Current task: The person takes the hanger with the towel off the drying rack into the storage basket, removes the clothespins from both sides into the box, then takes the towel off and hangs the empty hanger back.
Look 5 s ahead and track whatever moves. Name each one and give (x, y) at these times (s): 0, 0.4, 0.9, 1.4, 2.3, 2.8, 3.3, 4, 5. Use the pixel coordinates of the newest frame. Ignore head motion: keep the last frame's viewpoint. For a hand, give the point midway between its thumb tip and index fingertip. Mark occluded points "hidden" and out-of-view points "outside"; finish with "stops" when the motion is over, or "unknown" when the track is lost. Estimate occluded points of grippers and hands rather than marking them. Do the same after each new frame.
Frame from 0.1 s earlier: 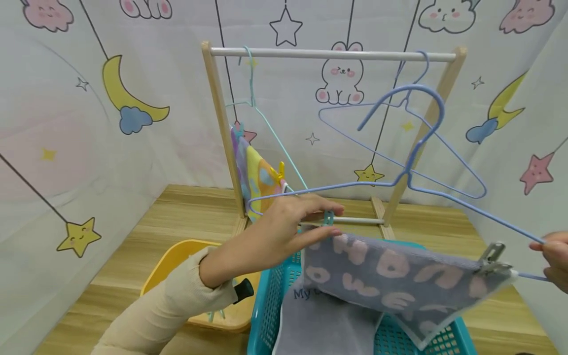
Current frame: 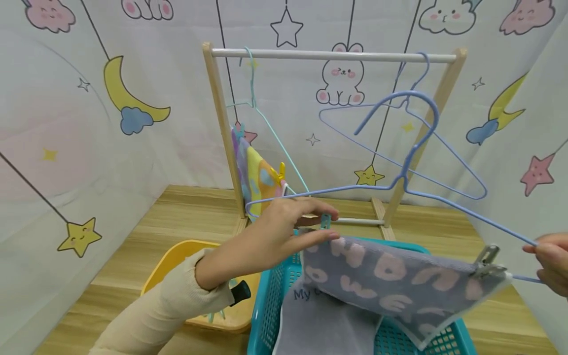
blue wire hanger: (399, 187) (388, 189) (364, 196) (362, 191) (365, 187) (368, 185) (366, 187) (359, 189) (362, 192)
gray towel with pink letters: (399, 282) (388, 287) (372, 287) (366, 282) (367, 277) (369, 276) (370, 282) (378, 294) (384, 298)
teal clothespin: (326, 221) (316, 231) (311, 247) (299, 232) (245, 245) (240, 314) stops
gray clothespin: (486, 262) (469, 261) (441, 257) (436, 254) (438, 249) (440, 248) (439, 250) (437, 249) (435, 256)
left hand: (332, 226) (321, 236) (317, 239) (304, 231) (255, 235) (274, 234) (332, 243) (421, 241) (444, 247)
right hand: (520, 242) (498, 239) (467, 236) stops

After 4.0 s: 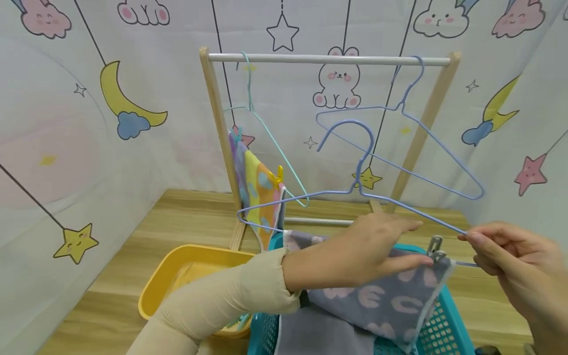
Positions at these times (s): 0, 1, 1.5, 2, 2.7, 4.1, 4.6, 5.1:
blue wire hanger: (357, 191) (359, 194) (363, 191) (364, 188) (372, 186) (380, 186) stops
gray towel with pink letters: (377, 296) (383, 300) (385, 300) (383, 296) (380, 286) (374, 278) stops
gray clothespin: (435, 249) (433, 257) (433, 252) (428, 236) (358, 231) (236, 240) (192, 267) (192, 267)
left hand: (418, 242) (441, 248) (439, 241) (431, 246) (366, 235) (243, 244) (225, 261) (254, 249)
right hand: (460, 235) (461, 236) (464, 235) (463, 234) (465, 234) (472, 234) (470, 236) (467, 235)

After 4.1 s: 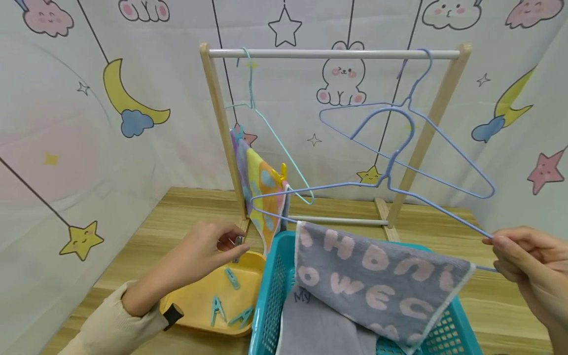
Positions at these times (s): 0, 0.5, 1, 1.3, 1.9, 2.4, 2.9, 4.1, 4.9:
blue wire hanger: (384, 185) (384, 186) (382, 187) (377, 187) (372, 192) (374, 192) (384, 185) (394, 192) (412, 196)
gray towel with pink letters: (377, 280) (378, 280) (375, 280) (372, 281) (376, 287) (378, 290) (386, 284) (366, 254) (353, 253)
gray clothespin: (236, 241) (190, 267) (190, 267) (190, 267) (190, 267) (190, 267) (190, 267) (190, 267) hidden
left hand: (244, 243) (227, 260) (255, 248) (286, 241) (354, 248) (369, 254) (369, 242) (362, 206) (333, 185)
right hand: (481, 236) (479, 238) (476, 238) (473, 237) (472, 239) (474, 241) (475, 241) (474, 249) (489, 254)

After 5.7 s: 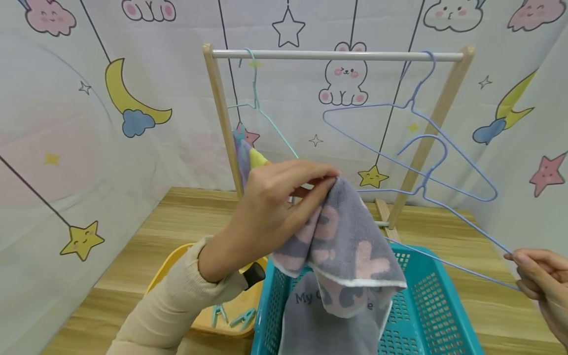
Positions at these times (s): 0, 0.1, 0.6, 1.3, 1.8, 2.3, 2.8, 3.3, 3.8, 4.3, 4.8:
blue wire hanger: (421, 192) (422, 192) (428, 187) (439, 179) (438, 179) (428, 176) (414, 162) (393, 123) (379, 91) (365, 104) (360, 107)
gray towel with pink letters: (342, 247) (340, 246) (339, 246) (320, 275) (324, 280) (319, 286) stops
left hand: (330, 181) (331, 183) (331, 194) (322, 200) (324, 201) (311, 196) (284, 182) (265, 172) (256, 175) (249, 177) (245, 179)
right hand: (502, 253) (503, 253) (508, 252) (510, 250) (508, 250) (502, 246) (491, 229) (475, 187) (453, 147) (432, 150) (426, 157)

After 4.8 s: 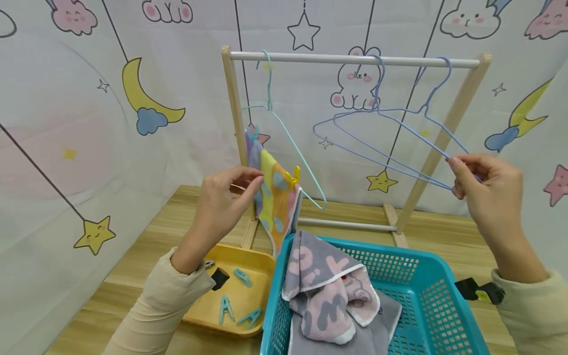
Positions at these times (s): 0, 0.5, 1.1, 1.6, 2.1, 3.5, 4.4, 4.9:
blue wire hanger: (375, 110) (370, 111) (363, 109) stops
mint green wire hanger: (270, 109) (270, 109) (270, 109) (270, 109) (270, 109) (290, 77) (358, 71) (402, 89)
colorful striped towel: (276, 196) (276, 196) (276, 196) (276, 196) (276, 196) (299, 177) (352, 198) (380, 227)
translucent blue clothespin: (255, 134) (255, 134) (255, 134) (255, 134) (255, 134) (258, 120) (296, 123) (314, 150)
yellow clothespin: (295, 177) (295, 177) (295, 177) (295, 177) (295, 177) (335, 149) (420, 161) (476, 190)
left hand: (258, 179) (259, 179) (261, 182) (265, 184) (265, 184) (260, 184) (268, 176) (283, 169)
right hand: (440, 162) (436, 166) (425, 164) (325, 170) (304, 172) (352, 130) (456, 138) (520, 163)

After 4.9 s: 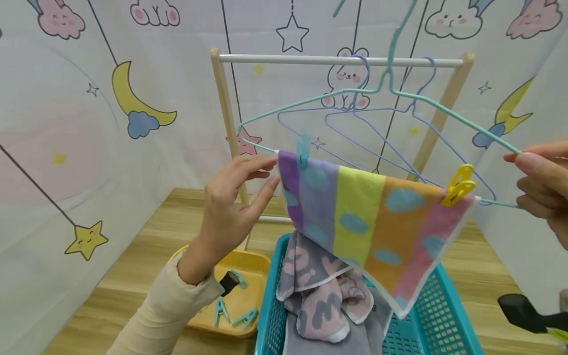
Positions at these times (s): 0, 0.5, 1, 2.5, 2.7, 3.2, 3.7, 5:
mint green wire hanger: (387, 90) (401, 123) (382, 154) (360, 202) stops
colorful striped towel: (368, 225) (376, 245) (368, 261) (352, 286) (351, 286) (350, 284) (350, 281) (355, 287)
translucent blue clothespin: (304, 151) (311, 179) (306, 199) (302, 241) (296, 239) (283, 233) (234, 226) hidden
yellow clothespin: (459, 186) (470, 218) (450, 236) (416, 266) stops
left hand: (273, 170) (299, 185) (307, 200) (302, 243) (299, 245) (284, 235) (240, 227) (339, 247)
right hand: (500, 160) (509, 190) (481, 209) (436, 246) stops

